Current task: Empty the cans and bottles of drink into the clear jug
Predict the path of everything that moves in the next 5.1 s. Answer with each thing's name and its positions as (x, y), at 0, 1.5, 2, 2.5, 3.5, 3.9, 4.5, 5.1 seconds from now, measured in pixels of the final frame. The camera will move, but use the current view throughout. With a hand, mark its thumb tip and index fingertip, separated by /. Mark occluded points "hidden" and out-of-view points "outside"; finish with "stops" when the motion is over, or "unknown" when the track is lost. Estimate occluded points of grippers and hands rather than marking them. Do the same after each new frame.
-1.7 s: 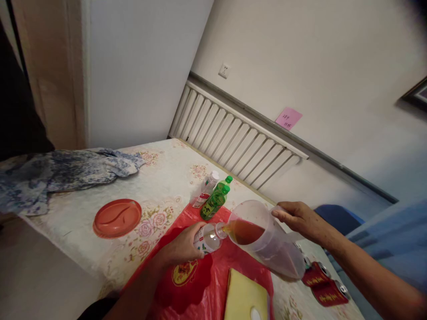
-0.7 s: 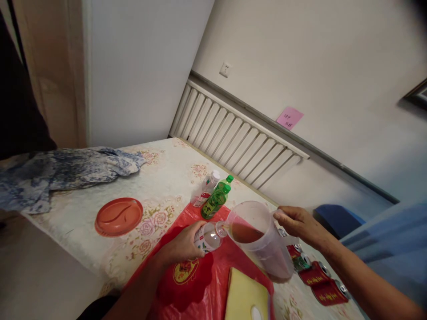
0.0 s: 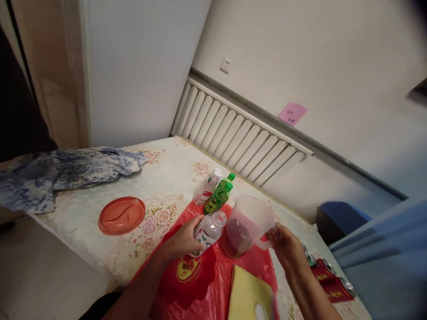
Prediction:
clear bottle with white leaf-print label: (207, 233) (209, 235) (209, 240) (246, 299) outside outside outside outside
white bottle cap: (260, 312) hidden hidden outside outside outside outside outside
left hand: (203, 248)/(210, 221) (204, 251)/(214, 224) (205, 257)/(215, 228) outside/(250, 273) outside outside outside outside

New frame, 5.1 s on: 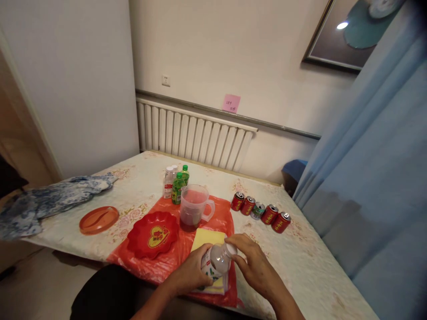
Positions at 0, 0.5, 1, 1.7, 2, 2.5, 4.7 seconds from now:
clear bottle with white leaf-print label: (216, 263) (216, 262) (217, 258) (234, 248) (251, 246) (280, 240) (274, 222)
white bottle cap: (231, 249) (230, 248) (231, 241) (248, 231) (269, 226) (297, 224) (284, 207)
left hand: (210, 283)/(217, 252) (210, 283)/(217, 252) (210, 280)/(218, 248) (232, 264)/(235, 238) (228, 254)/(224, 237) (212, 253)/(213, 246) unknown
right hand: (234, 254)/(225, 243) (233, 255)/(225, 242) (231, 255)/(226, 232) (230, 261)/(232, 242) (249, 251)/(252, 238) (279, 239)/(285, 235) (270, 231)/(275, 231)

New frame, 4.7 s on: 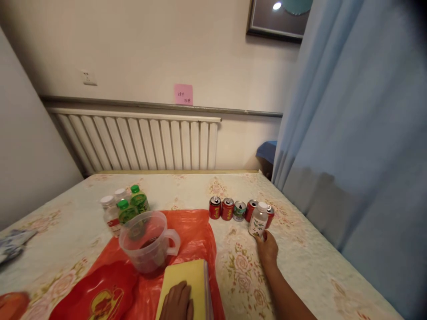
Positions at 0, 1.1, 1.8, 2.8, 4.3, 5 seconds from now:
clear plastic jug: (147, 244) (147, 244) (147, 244) (147, 244) (147, 244) (130, 252)
green tea bottle: (128, 218) (128, 218) (128, 218) (105, 251) (111, 258) (111, 263)
green bottle cap: (123, 204) (123, 204) (123, 204) (70, 242) outside outside
right hand: (256, 234)/(261, 231) (226, 250)/(231, 247) (124, 215)/(119, 204) (67, 249)/(62, 249) (169, 251)/(178, 243) (147, 228)/(158, 242)

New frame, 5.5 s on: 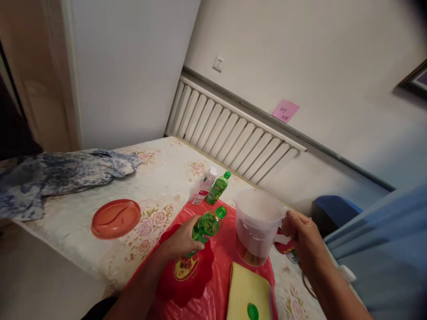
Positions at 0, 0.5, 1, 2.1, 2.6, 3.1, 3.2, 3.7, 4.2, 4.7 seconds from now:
clear plastic jug: (257, 228) (261, 229) (262, 229) (265, 226) stops
right hand: (286, 210)/(293, 231) (286, 207)/(294, 224) (281, 206)/(294, 219) (275, 203)/(293, 212) (274, 202)/(291, 210) (272, 200)/(290, 209) stops

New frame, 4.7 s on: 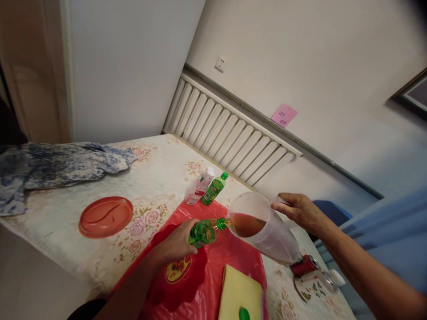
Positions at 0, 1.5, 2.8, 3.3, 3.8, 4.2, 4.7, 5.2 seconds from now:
clear plastic jug: (264, 229) (262, 230) (254, 231) (239, 220) (235, 224) (233, 207) stops
green bottle cap: (244, 314) (244, 314) (244, 314) (244, 314) (244, 314) (245, 313) (246, 307) (239, 249)
left hand: (193, 250)/(204, 229) (192, 250)/(203, 231) (192, 249)/(204, 226) (195, 246)/(203, 221) (195, 247)/(204, 221) (197, 248)/(206, 221) (198, 249)/(207, 222) (198, 252)/(210, 225)
right hand: (269, 204)/(284, 213) (268, 204)/(282, 213) (273, 206)/(286, 220) (268, 213)/(269, 224) (261, 229)/(254, 234) outside/(244, 295) (246, 319)/(239, 303) (235, 259)/(233, 251)

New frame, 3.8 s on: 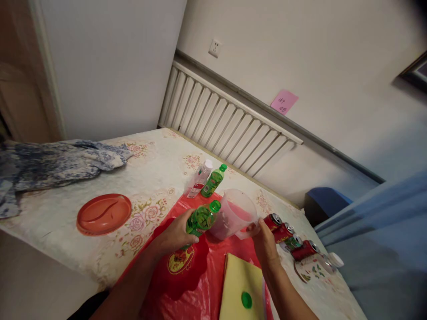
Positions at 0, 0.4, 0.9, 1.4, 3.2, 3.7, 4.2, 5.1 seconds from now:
clear plastic jug: (233, 216) (232, 202) stops
green tea bottle: (201, 220) (202, 221) (204, 223) (206, 224) (208, 229) stops
green bottle cap: (246, 300) (246, 299) (246, 293) (237, 241) (225, 215) stops
left hand: (195, 239)/(203, 214) (196, 240)/(204, 214) (198, 241)/(206, 215) (197, 245)/(209, 218) (197, 249)/(210, 226) stops
right hand: (260, 219)/(253, 224) (253, 305)/(245, 281) (248, 302)/(241, 288) (235, 249)/(232, 241) (222, 228)/(220, 213) (226, 222)/(221, 218) (220, 222)/(227, 222) (222, 218)/(226, 216)

